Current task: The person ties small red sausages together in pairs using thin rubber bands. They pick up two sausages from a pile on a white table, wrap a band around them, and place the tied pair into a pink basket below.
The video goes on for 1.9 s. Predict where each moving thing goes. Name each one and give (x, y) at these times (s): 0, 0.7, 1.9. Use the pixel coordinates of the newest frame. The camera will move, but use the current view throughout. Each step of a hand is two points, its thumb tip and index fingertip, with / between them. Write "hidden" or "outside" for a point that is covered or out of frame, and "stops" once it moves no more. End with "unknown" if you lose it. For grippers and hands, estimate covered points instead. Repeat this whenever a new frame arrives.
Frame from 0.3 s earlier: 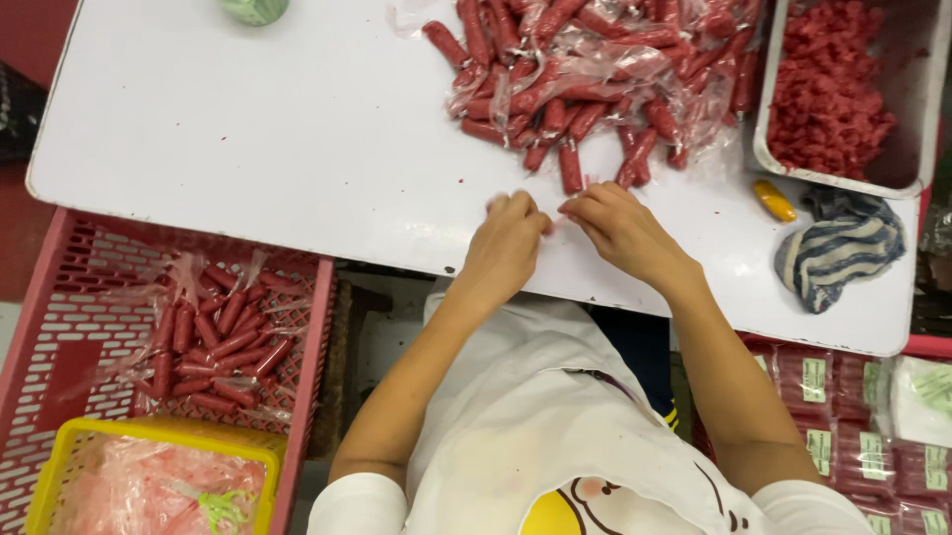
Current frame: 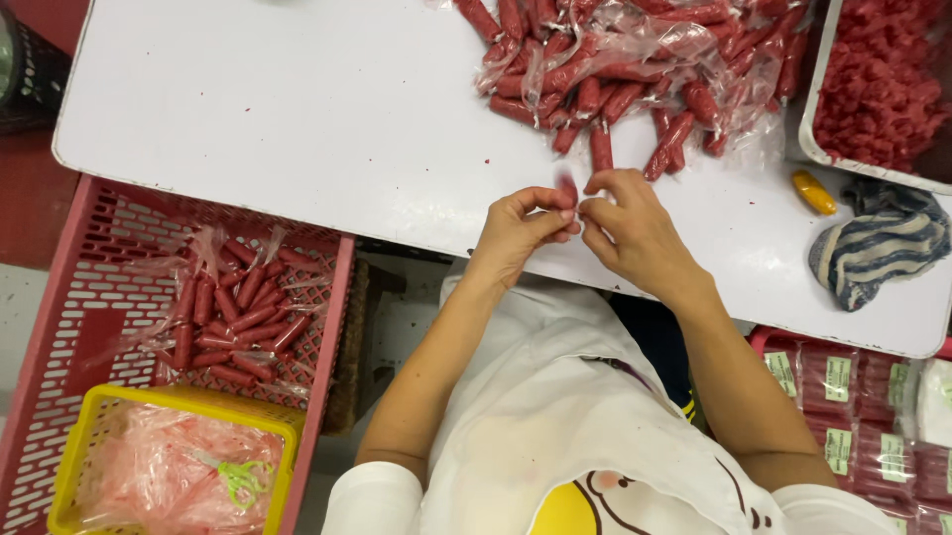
small red sausage in plastic casing: (567, 199) (596, 241) (614, 223)
left hand: (573, 216)/(570, 201) (596, 209)/(592, 216) (618, 221)/(619, 220)
right hand: (584, 217)/(587, 217) (605, 211)/(601, 191) (659, 160)/(656, 163)

